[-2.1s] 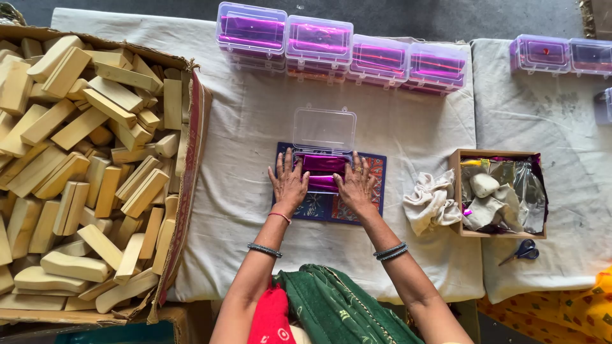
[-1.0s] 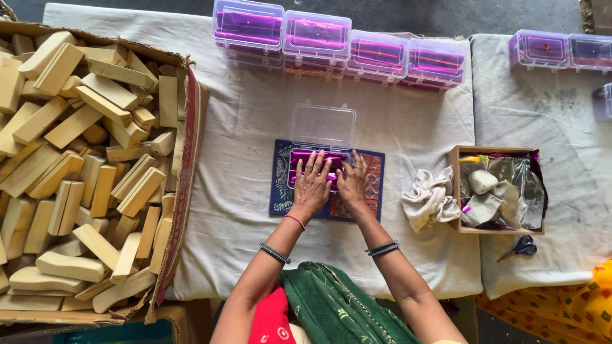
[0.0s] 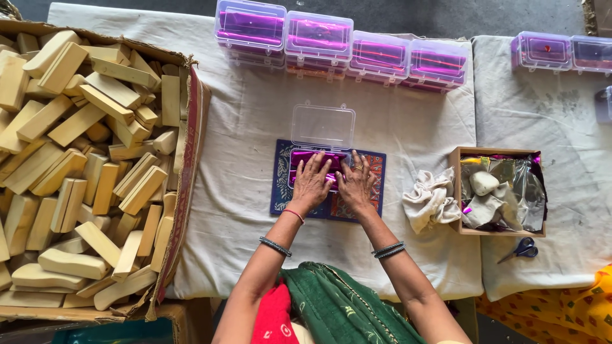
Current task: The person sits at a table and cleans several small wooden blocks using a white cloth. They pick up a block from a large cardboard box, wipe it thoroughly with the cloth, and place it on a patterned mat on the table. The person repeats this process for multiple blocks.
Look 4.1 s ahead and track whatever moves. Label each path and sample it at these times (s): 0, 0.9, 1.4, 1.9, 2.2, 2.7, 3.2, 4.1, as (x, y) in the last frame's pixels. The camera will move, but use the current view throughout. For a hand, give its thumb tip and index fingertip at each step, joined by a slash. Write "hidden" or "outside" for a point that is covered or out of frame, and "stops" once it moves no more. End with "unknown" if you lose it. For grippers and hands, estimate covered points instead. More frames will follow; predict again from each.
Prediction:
clear plastic box with magenta foil contents: (319, 170) (322, 167) (320, 169) (322, 168) (323, 169) (323, 168) (323, 166) (340, 154)
left hand: (333, 181)/(329, 159) (290, 170)/(283, 158) (276, 174)/(282, 166) (297, 181)/(290, 169) (298, 181)/(292, 171) (299, 181)/(293, 168) (295, 178)/(290, 169) (292, 172)/(294, 169)
right hand: (336, 174)/(342, 160) (354, 150)/(364, 136) (358, 153)/(353, 154) (344, 180)/(352, 160) (347, 179)/(350, 171) (346, 178)/(349, 172) (350, 175)/(350, 172) (365, 166)/(364, 163)

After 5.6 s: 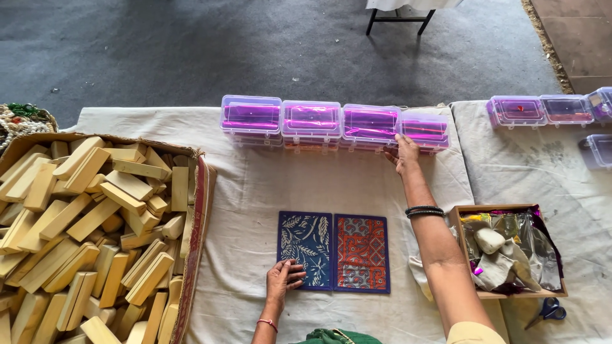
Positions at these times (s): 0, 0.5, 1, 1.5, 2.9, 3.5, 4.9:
white cloth: (421, 271) (421, 271) (435, 269) (422, 268) (418, 280) (420, 271) (418, 271)
left hand: (288, 260)/(295, 260) (288, 263)/(295, 262) (285, 263)/(290, 261) (314, 304)/(311, 282) (97, 316)/(72, 310) outside outside/(211, 311)
right hand: (396, 133)/(398, 132) (394, 167)/(397, 164) (416, 286)/(424, 266) (411, 272)/(417, 262) (401, 280)/(414, 275) (401, 272)/(414, 269) (402, 273)/(414, 264)

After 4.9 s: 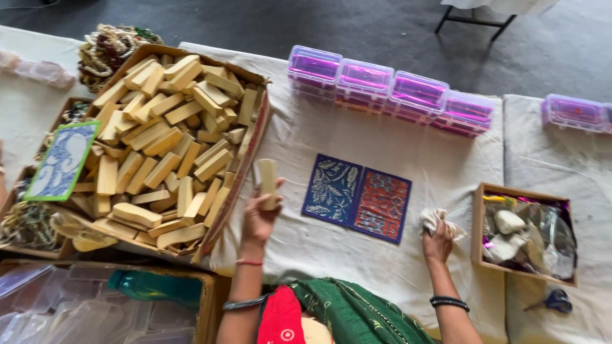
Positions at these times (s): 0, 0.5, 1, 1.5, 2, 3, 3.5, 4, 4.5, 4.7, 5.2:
white cloth: (440, 224) (373, 214) (380, 199) (388, 198) (385, 201) (390, 207) stops
small pale wooden block: (267, 183) (370, 193) (368, 199) (366, 204) (360, 201) (363, 202) (366, 200) (365, 203) (367, 204) (367, 205) (359, 221)
clear plastic box with magenta foil contents: (468, 110) (468, 110) (468, 110) (468, 110) (468, 110) (468, 110) (468, 110) (468, 110) (474, 100) (473, 96) (469, 104)
left hand: (267, 195)/(265, 176) (355, 196)/(370, 194) (365, 198)/(384, 196) (360, 198)/(369, 199) (360, 198)/(364, 196) (357, 195)/(365, 197) (361, 194)/(370, 197) (360, 196)/(368, 200) (363, 197)/(371, 201) (363, 198)/(372, 202) (354, 214)/(361, 215)
right hand: (425, 225)/(438, 219) (371, 230)/(374, 216) (375, 219)/(381, 202) (395, 192)/(402, 181) (379, 218)/(381, 191) (420, 126)/(410, 137) (464, 119)/(446, 133) (455, 116)/(447, 119) (460, 107)/(457, 120) (468, 84)/(475, 92) (450, 89)/(450, 95)

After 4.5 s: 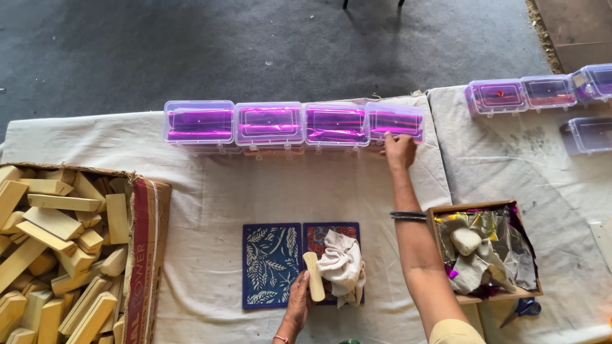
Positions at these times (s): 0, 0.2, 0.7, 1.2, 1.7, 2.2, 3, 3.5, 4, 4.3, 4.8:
right hand: (383, 131)/(383, 143) (385, 106)/(395, 111) (368, 112)/(369, 111) (367, 134)/(366, 135) (343, 136)/(341, 142) (347, 126)/(340, 130) (290, 132)/(291, 134) (270, 158)/(273, 166) (233, 138)/(230, 138) (238, 137)/(237, 140) (314, 254)/(317, 237)

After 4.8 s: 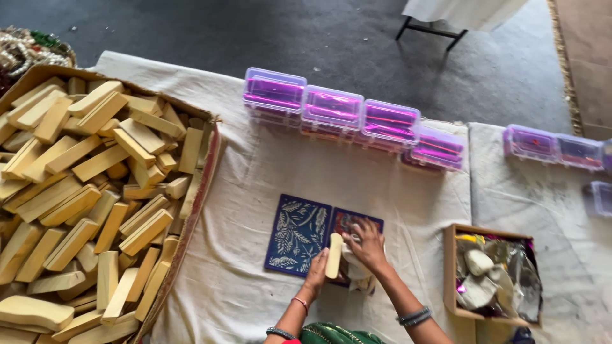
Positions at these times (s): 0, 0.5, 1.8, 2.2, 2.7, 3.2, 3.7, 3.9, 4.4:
white cloth: (359, 264) (367, 261) (361, 291) (369, 246) (380, 252) (360, 284) (359, 268) (352, 286) (356, 274)
small pale wooden block: (334, 255) (342, 252) (345, 253) (366, 276) (363, 276) (355, 258) (345, 247) (343, 250) (343, 242)
left hand: (328, 249)/(339, 253) (332, 249)/(345, 247) (334, 254)/(353, 256) (356, 266)/(367, 283) (354, 260)/(370, 267) (334, 250)/(359, 245) (333, 244)/(350, 242) (330, 245)/(345, 246) (331, 244)/(344, 243)
right hand: (344, 236)/(349, 224) (360, 279)/(368, 262) (351, 308)/(357, 289) (383, 240)/(377, 229) (380, 252)/(381, 247) (347, 301)/(357, 282) (351, 279)/(363, 260) (344, 303)/(354, 283) (345, 289)/(358, 271)

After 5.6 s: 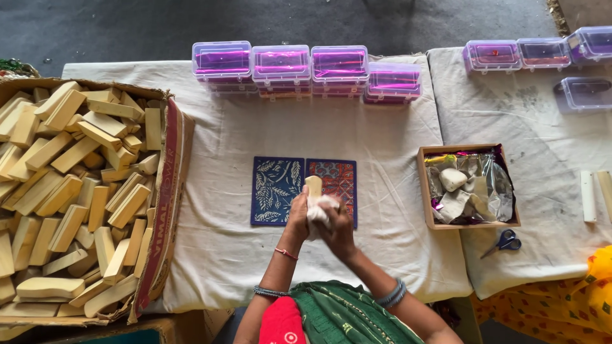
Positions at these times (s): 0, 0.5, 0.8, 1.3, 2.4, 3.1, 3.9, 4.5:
white cloth: (322, 212) (310, 223) (325, 191) (305, 204) (318, 227) (321, 212) (313, 232) (321, 205)
small pale wooden block: (314, 194) (304, 193) (313, 189) (300, 186) (309, 200) (320, 192) (300, 193) (308, 190)
left hand: (304, 186)/(319, 189) (291, 183)/(310, 185) (306, 186)/(319, 185) (291, 185)/(307, 185) (300, 183)/(312, 189) (313, 189)/(326, 191) (297, 181)/(306, 184) (300, 181)/(313, 179)
right hand: (315, 217)/(321, 202) (304, 233)/(309, 216) (327, 189)/(329, 177) (312, 197)/(312, 185) (322, 223)/(323, 211) (317, 218)/(321, 202) (322, 211)/(318, 206) (314, 207)/(318, 194)

